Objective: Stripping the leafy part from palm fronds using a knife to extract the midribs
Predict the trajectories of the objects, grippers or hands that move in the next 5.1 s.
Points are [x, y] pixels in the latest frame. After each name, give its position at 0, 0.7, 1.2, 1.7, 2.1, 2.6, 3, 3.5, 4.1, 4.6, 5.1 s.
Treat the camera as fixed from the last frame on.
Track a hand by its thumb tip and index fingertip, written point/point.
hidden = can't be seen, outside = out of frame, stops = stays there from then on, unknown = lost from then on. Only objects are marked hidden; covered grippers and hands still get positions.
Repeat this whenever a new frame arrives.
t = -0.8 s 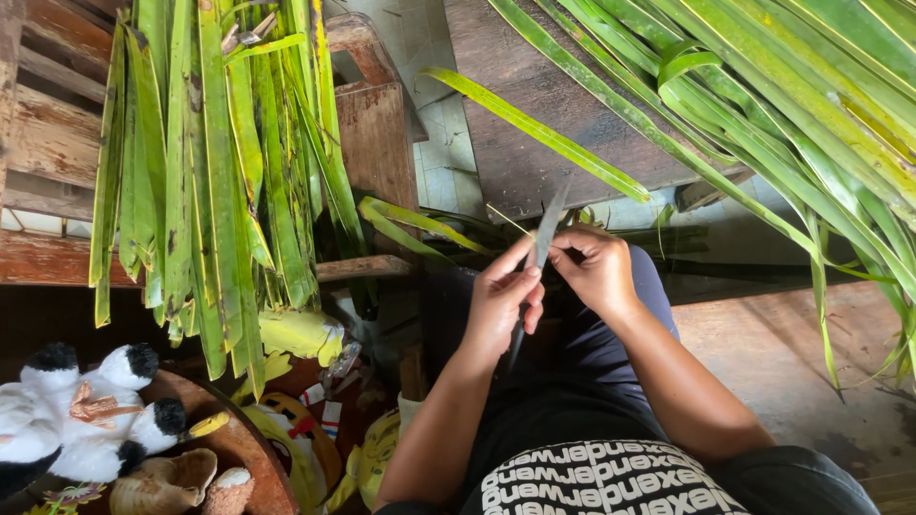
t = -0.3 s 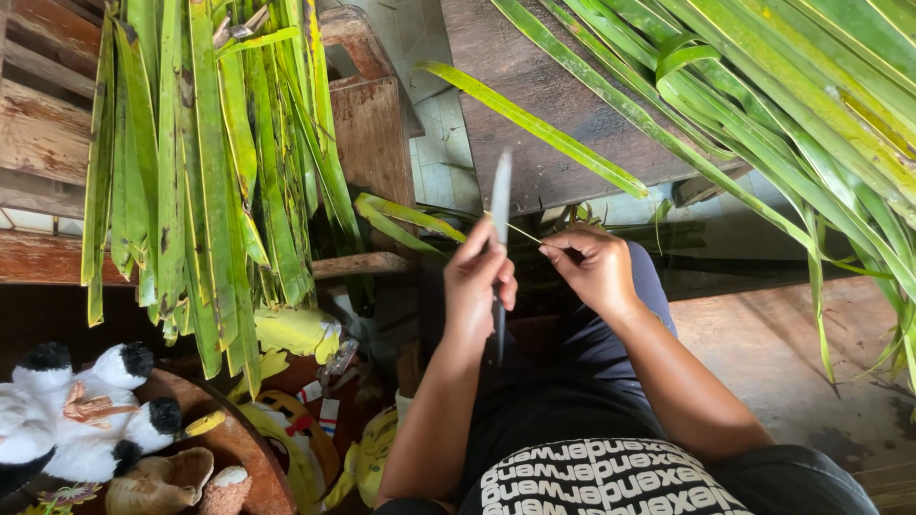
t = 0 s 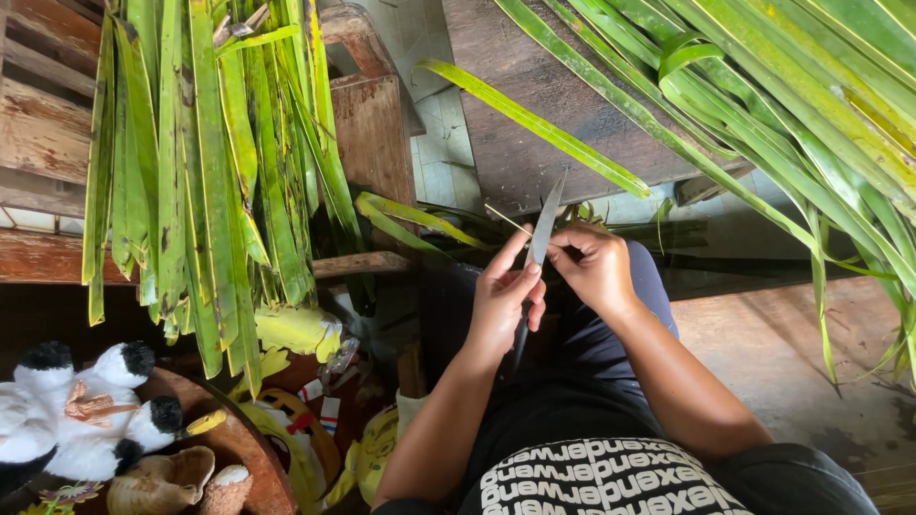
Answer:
black-handled knife: [534, 263] [535, 260] [462, 245] [515, 257] [529, 262] [500, 247] [510, 252] [526, 256] [519, 253] [518, 250] [507, 238]
thin palm midrib with leafy end: [547, 245] [534, 236] [542, 239] [590, 204] [589, 224] [552, 235] [528, 242] [540, 239] [540, 242] [542, 256] [549, 262]
left hand: [539, 267]/[525, 227] [539, 264]/[530, 227] [453, 234]/[432, 208] [518, 256]/[499, 224] [532, 261]/[516, 229] [500, 241]/[481, 211] [512, 248]/[496, 216] [527, 260]/[516, 217] [523, 258]/[516, 222] [520, 252]/[512, 218] [509, 242]/[497, 206]
right hand: [549, 250]/[546, 248] [550, 253]/[549, 251] [552, 252]/[551, 251] [566, 216]/[568, 217] [564, 221]/[566, 214] [548, 237]/[541, 246] [512, 252]/[514, 234] [535, 234]/[529, 234] [535, 240]/[532, 241] [538, 240]/[533, 240] [540, 251]/[536, 250]

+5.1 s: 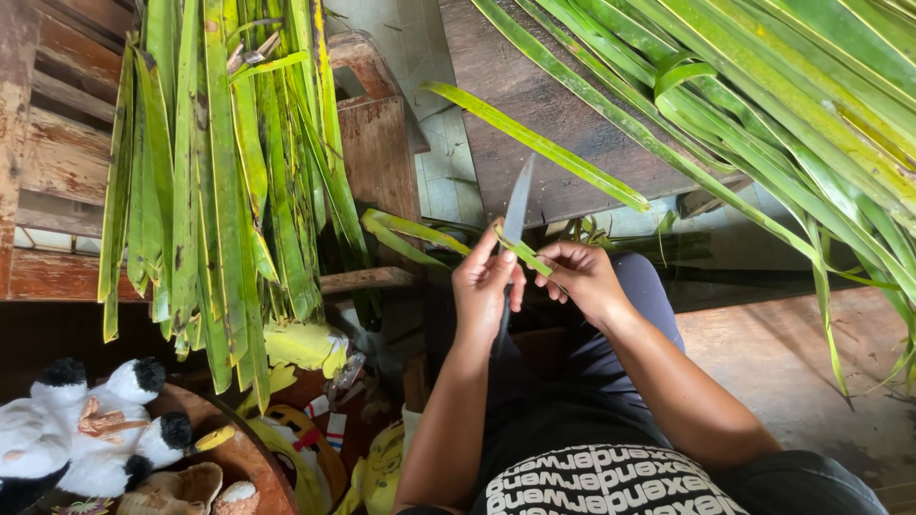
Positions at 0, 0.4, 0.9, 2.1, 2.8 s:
black-handled knife: [508, 252] [524, 261] [518, 257] [514, 260] [530, 268]
thin palm midrib with leafy end: [550, 275] [557, 272] [558, 273] [544, 258] [548, 252]
left hand: [510, 255]/[498, 221] [526, 264]/[508, 219] [520, 260]/[510, 225] [516, 260]/[506, 225] [530, 266]/[528, 234]

